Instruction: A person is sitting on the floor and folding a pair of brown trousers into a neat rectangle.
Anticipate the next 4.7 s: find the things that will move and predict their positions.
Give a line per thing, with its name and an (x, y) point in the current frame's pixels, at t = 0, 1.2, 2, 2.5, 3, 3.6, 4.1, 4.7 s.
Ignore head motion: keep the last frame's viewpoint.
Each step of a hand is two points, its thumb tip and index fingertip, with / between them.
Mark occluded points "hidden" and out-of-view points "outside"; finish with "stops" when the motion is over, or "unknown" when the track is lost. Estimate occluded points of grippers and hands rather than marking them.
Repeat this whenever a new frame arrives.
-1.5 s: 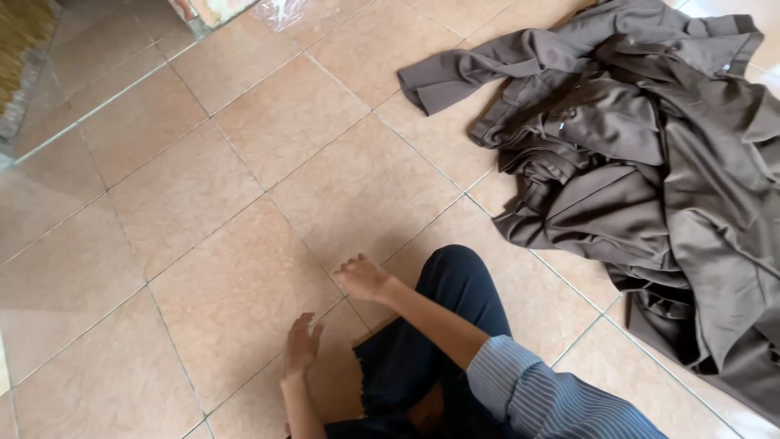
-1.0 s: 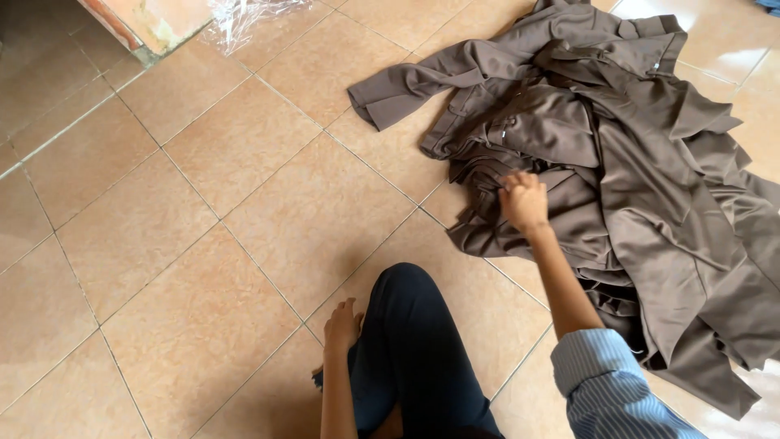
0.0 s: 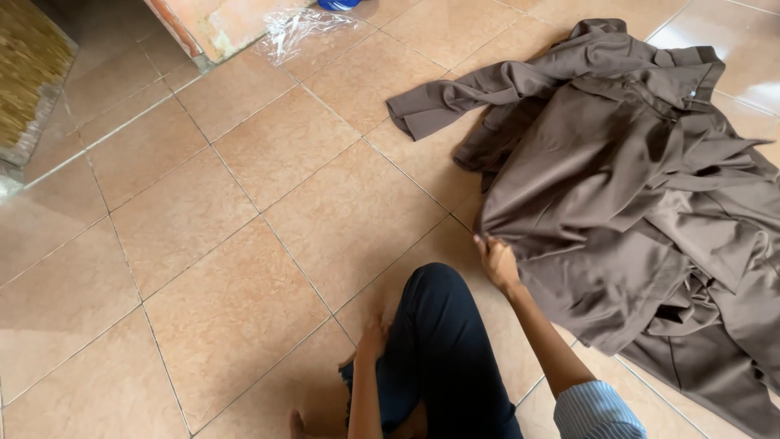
brown trousers: (585, 201) (394, 241) (313, 336) (305, 357) (299, 356) (298, 352) (320, 295) (312, 345)
left hand: (390, 323)/(381, 309) (313, 278)/(322, 275) (264, 320)/(258, 325) (274, 314)/(255, 313) (279, 322)/(234, 290) (293, 294)/(285, 278) (289, 352)/(268, 336) (302, 284)/(285, 294)
right hand: (478, 239)/(486, 245) (302, 297)/(293, 301) (330, 326)/(307, 313) (304, 328)/(311, 267) (322, 283)/(319, 282) (296, 299)/(291, 273) (347, 182)/(352, 182) (307, 296)/(309, 289)

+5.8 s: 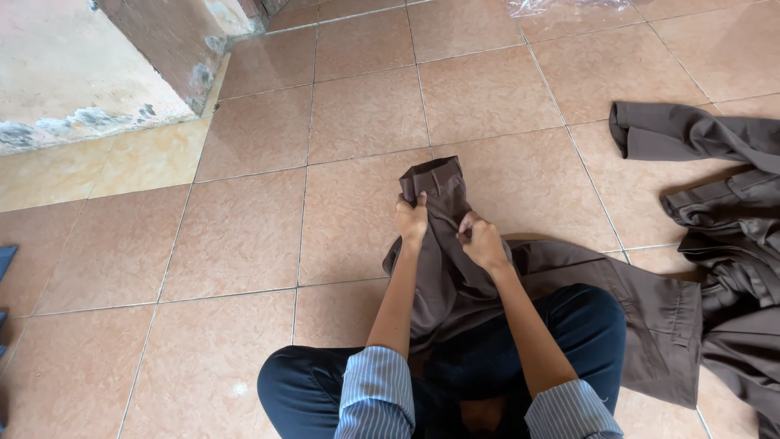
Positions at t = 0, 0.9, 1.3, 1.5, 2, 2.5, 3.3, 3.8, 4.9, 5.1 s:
brown trousers: (453, 287) (415, 265) (408, 283) (411, 284) (417, 288) (415, 246) (417, 229) (421, 240) (403, 241) (399, 244)
left hand: (420, 192)/(416, 196) (328, 157)/(316, 159) (257, 200)/(252, 207) (249, 217)/(246, 223) (249, 215)/(243, 222) (225, 225)/(228, 228) (258, 280)/(244, 318) (466, 283)/(449, 259) (452, 280)/(435, 242) (422, 271)/(430, 257)
right hand: (461, 237)/(462, 231) (466, 245)/(473, 243) (448, 321)/(435, 307) (477, 281)/(481, 275) (474, 326)/(464, 308) (601, 238)/(601, 223) (553, 267)/(542, 260) (564, 233)/(581, 240) (515, 209)/(521, 203) (541, 199)/(553, 203)

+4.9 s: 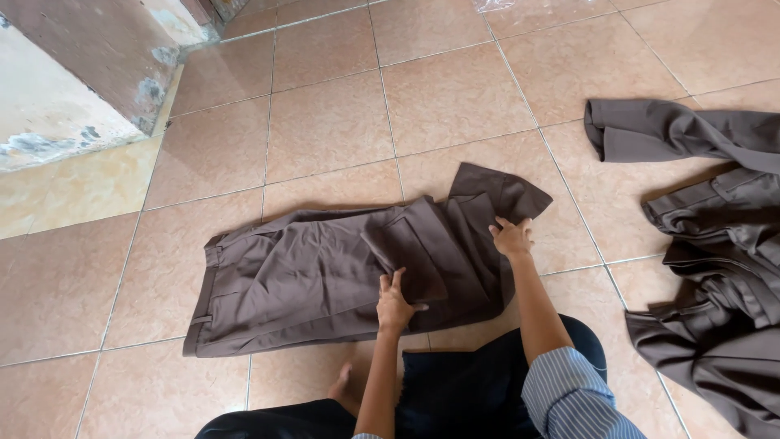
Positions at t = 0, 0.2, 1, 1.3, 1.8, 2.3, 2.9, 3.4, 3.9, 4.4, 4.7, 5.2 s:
brown trousers: (372, 268) (369, 271) (419, 260) (423, 264) (431, 267) (440, 274) (437, 277) (441, 281) (437, 278) (441, 279) (441, 283) (449, 278)
left hand: (425, 311)/(405, 269) (392, 302)/(400, 286) (438, 317)/(422, 285) (430, 325)/(430, 297) (425, 336)/(429, 299) (338, 287)/(324, 272) (298, 246)/(305, 242) (303, 238)/(300, 238) (285, 229)/(269, 221) (234, 334)/(239, 349) (219, 310)/(217, 325) (241, 311)/(222, 323)
right hand: (491, 226)/(498, 218) (519, 211)/(533, 214) (557, 235)/(598, 210) (546, 235)/(550, 237) (582, 244)/(599, 203) (535, 237)/(562, 224) (538, 240)/(569, 228) (539, 240)/(571, 228) (538, 242)/(569, 229) (520, 253)/(553, 228) (489, 304)/(478, 283) (516, 292)/(512, 279)

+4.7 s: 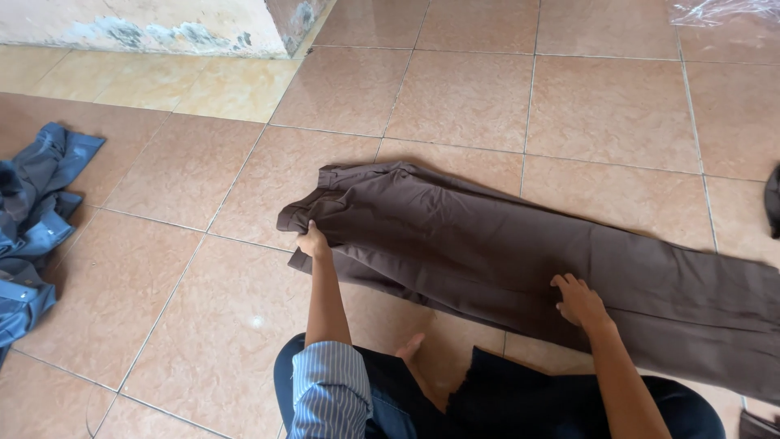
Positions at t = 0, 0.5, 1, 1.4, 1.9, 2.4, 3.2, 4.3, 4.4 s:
left hand: (311, 218)/(304, 230) (328, 225)/(308, 230) (326, 218)/(308, 225) (326, 204)/(312, 193) (315, 267)/(310, 281) (319, 258)/(320, 260) (310, 251)/(297, 261) (403, 179)/(399, 180) (391, 170)/(395, 170)
right hand: (558, 306)/(554, 283) (593, 304)/(595, 291) (624, 285)/(629, 280) (685, 250)/(692, 236) (700, 317)/(710, 302) outside/(776, 311) outside outside outside

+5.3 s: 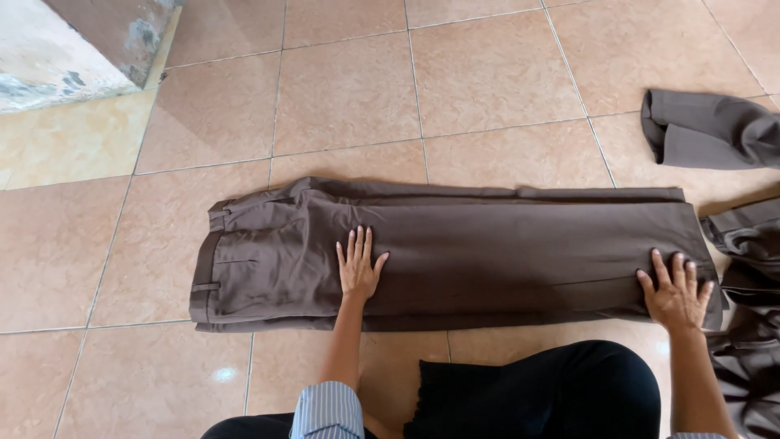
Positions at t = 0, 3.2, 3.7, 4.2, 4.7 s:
brown trousers: (451, 259) (458, 259) (458, 260) (466, 272) (475, 268)
left hand: (387, 255)/(367, 229) (207, 306)/(176, 295) (193, 297)/(167, 281) (237, 291)/(206, 287) (365, 308)/(333, 307)

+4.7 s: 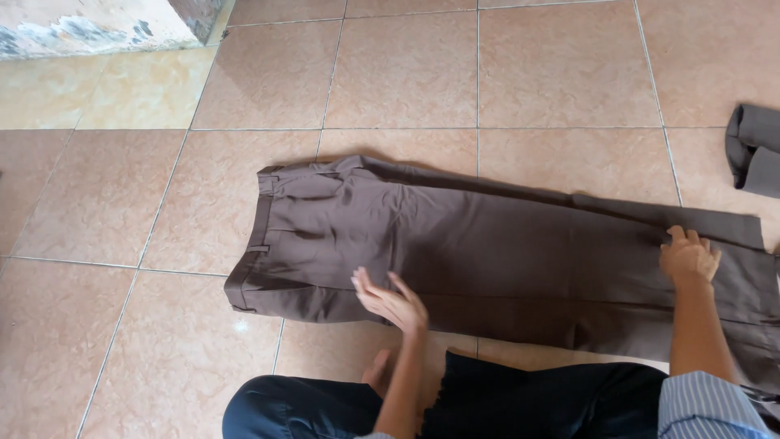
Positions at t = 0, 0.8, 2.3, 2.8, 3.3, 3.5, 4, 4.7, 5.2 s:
brown trousers: (500, 259) (489, 263) (463, 255) (478, 248) (485, 253) (489, 251) (477, 257) (493, 252) (483, 245)
left hand: (392, 275)/(363, 269) (449, 340)/(440, 302) (453, 309)/(426, 339) (298, 301)/(309, 324) (305, 250)/(300, 263) (303, 240)/(293, 251) (247, 225)/(279, 233) (335, 236)/(291, 233) (396, 271)/(383, 245)
right hand: (664, 247)/(672, 231) (475, 186)/(473, 188) (306, 302)/(298, 276) (314, 253)/(327, 258) (324, 227)/(344, 226) (325, 240)/(331, 223) (289, 209)/(287, 183) (374, 295)/(377, 268) (521, 264)/(531, 243)

